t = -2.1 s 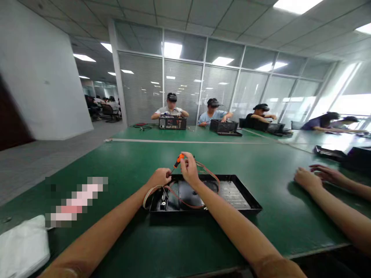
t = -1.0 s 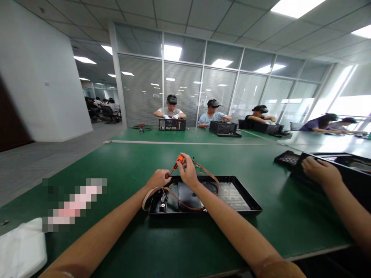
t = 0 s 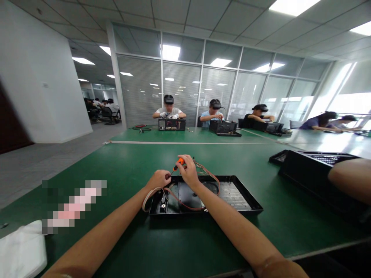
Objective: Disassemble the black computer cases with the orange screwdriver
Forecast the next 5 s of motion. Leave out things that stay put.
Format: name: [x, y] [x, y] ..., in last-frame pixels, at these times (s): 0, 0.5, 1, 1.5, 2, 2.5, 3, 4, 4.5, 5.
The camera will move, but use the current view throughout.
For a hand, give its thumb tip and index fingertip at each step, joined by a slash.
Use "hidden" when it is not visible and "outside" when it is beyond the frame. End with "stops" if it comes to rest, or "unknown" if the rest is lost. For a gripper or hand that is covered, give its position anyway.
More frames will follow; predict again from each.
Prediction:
orange screwdriver: [177, 164] [184, 161] [188, 157] [184, 161] [182, 162] [182, 162] [181, 161] [179, 163] [219, 144] [217, 151]
black front panel with ribbon cables: [203, 196] [202, 196] [203, 196] [203, 196] [203, 196] [203, 196] [203, 196] [200, 195] [173, 178] [136, 155]
black computer case: [322, 178] [322, 178] [322, 178] [322, 178] [322, 178] [322, 178] [322, 178] [322, 178] [252, 159] [241, 157]
left hand: [170, 179]/[170, 179] [170, 175]/[169, 175] [167, 171]/[167, 172] [171, 174]/[172, 175] [171, 174]/[172, 176] [168, 176]/[171, 175] [169, 175]/[169, 174] [168, 178]/[168, 178] [150, 169]/[149, 171] [119, 162]/[117, 163]
right hand: [178, 163]/[178, 157] [187, 156]/[187, 149] [193, 150]/[195, 149] [186, 156]/[189, 152] [185, 158]/[187, 153] [185, 158]/[187, 153] [184, 158]/[186, 154] [183, 160]/[181, 150] [216, 145]/[221, 143] [208, 144]/[218, 144]

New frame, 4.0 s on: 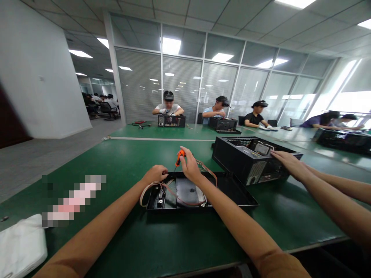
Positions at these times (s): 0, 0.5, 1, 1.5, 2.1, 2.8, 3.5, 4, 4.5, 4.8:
orange screwdriver: [179, 160] [218, 142] [217, 148] [215, 156] [223, 177] [236, 162] [204, 174] [202, 176] [210, 161] [211, 168]
black front panel with ribbon cables: [199, 192] [172, 175] [135, 152] [124, 149] [121, 152] stops
black computer case: [254, 159] [252, 157] [241, 155] [219, 158] [223, 161] [191, 156] [175, 149] stops
black mesh front panel: [278, 156] [278, 156] [278, 156] [278, 156] [278, 156] [278, 156] [278, 156] [158, 187] [154, 186] [155, 185]
left hand: [167, 175]/[167, 175] [149, 166]/[148, 168] [118, 158]/[117, 159] [112, 154]/[108, 157] [195, 137]/[197, 140] [192, 144]/[190, 145] [177, 161]/[175, 163] [160, 196]/[161, 199] [197, 191]/[198, 190] [197, 195]/[198, 193]
right hand: [182, 157]/[180, 147] [216, 143]/[221, 140] [207, 142]/[217, 142] [212, 166]/[214, 158] [192, 165]/[199, 168] [227, 161]/[225, 155] [199, 170]/[204, 172] [197, 174]/[199, 178] [206, 162]/[204, 158] [207, 167]/[209, 156]

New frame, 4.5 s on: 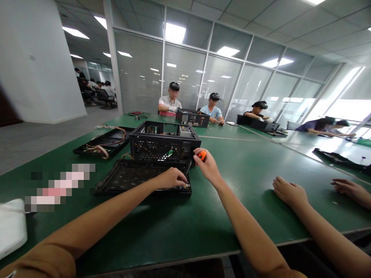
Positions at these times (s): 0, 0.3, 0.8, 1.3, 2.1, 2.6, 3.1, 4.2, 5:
orange screwdriver: [202, 157] [202, 164] [198, 166] [197, 163] stops
left hand: [186, 186]/[187, 184] [186, 190]/[188, 187] [187, 188]/[188, 186] [180, 178]/[183, 177] [182, 182]/[184, 180] stops
right hand: [197, 157]/[196, 153] [198, 162]/[201, 151] stops

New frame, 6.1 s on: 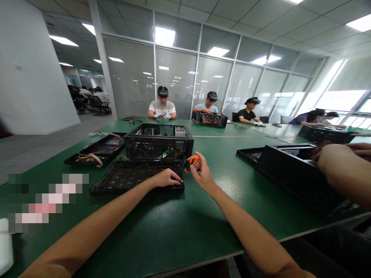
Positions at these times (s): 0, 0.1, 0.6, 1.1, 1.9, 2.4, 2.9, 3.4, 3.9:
orange screwdriver: [191, 163] [190, 163] [191, 163] [192, 165] [191, 161] [190, 162] [187, 187] [186, 159] [177, 143]
black computer case: [159, 144] [159, 144] [159, 144] [159, 144] [159, 144] [159, 144] [159, 144] [158, 134] [158, 123]
black mesh front panel: [138, 178] [138, 178] [138, 177] [137, 179] [137, 178] [137, 178] [136, 178] [148, 156] [151, 135]
left hand: [180, 185]/[183, 182] [180, 185]/[183, 182] [180, 185]/[183, 182] [180, 185]/[182, 183] [180, 185]/[183, 182] [180, 185]/[182, 183] [151, 173]/[152, 175] [139, 156]/[141, 156] [148, 159]/[150, 160]
right hand: [192, 167]/[195, 153] [191, 167]/[194, 154] [192, 166]/[195, 152] [192, 165]/[195, 157] [194, 163]/[195, 153] [194, 164]/[193, 155] [155, 198]/[162, 188] [162, 167]/[171, 163] [164, 143]/[167, 141]

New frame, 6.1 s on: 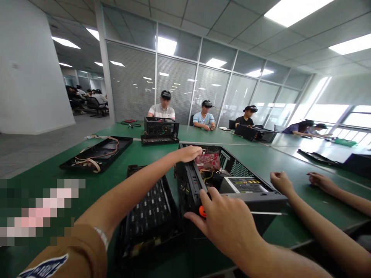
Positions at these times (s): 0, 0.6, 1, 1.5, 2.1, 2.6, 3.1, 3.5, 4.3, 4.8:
orange screwdriver: [226, 212] [224, 179] [203, 155] [197, 178] [197, 171] [198, 169] [196, 173] stops
black computer case with red motherboard: [226, 189] [181, 169] [163, 156] [159, 154] stops
black mesh front panel: [148, 212] [148, 212] [148, 212] [153, 200] [140, 185] stops
left hand: [203, 151]/[200, 158] [178, 149]/[175, 153] [163, 142]/[160, 144] [159, 202]/[157, 208] [143, 184]/[142, 188] [181, 193]/[180, 188] [180, 196]/[180, 193] stops
right hand: [190, 213]/[204, 201] [216, 178]/[212, 168] [198, 155]/[198, 149] [198, 175]/[198, 181] [196, 177]/[193, 173] [200, 166]/[201, 161] [199, 171]/[199, 167] [199, 170]/[198, 168] [197, 172]/[199, 160] [197, 173]/[198, 165]

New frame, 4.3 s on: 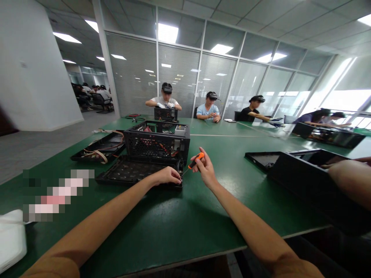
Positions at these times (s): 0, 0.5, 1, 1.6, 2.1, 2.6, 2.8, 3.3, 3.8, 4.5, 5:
orange screwdriver: [195, 161] [194, 162] [195, 160] [193, 162] [193, 160] [195, 160] [195, 169] [179, 176] [190, 159] [189, 155] [184, 149]
black computer case with red motherboard: [158, 142] [158, 142] [158, 142] [158, 142] [158, 142] [158, 142] [158, 142] [158, 142] [161, 134] [164, 127] [163, 124]
black mesh front panel: [140, 172] [139, 172] [140, 171] [139, 172] [139, 172] [139, 172] [138, 172] [136, 172] [157, 156] [162, 145] [162, 139]
left hand: [181, 183]/[181, 182] [181, 183]/[180, 182] [180, 183]/[180, 182] [180, 184]/[182, 183] [180, 183]/[181, 183] [180, 183]/[181, 183] [177, 182]/[178, 182] [152, 170]/[152, 170] [142, 153]/[142, 152] [150, 157]/[151, 158] [152, 157]/[153, 158]
right hand: [197, 160]/[199, 149] [197, 161]/[198, 154] [198, 160]/[198, 152] [196, 162]/[200, 152] [198, 160]/[198, 149] [197, 162]/[200, 151] [190, 172]/[189, 168] [149, 190]/[157, 187] [168, 163]/[174, 162] [175, 148]/[180, 147] [174, 144]/[180, 138]

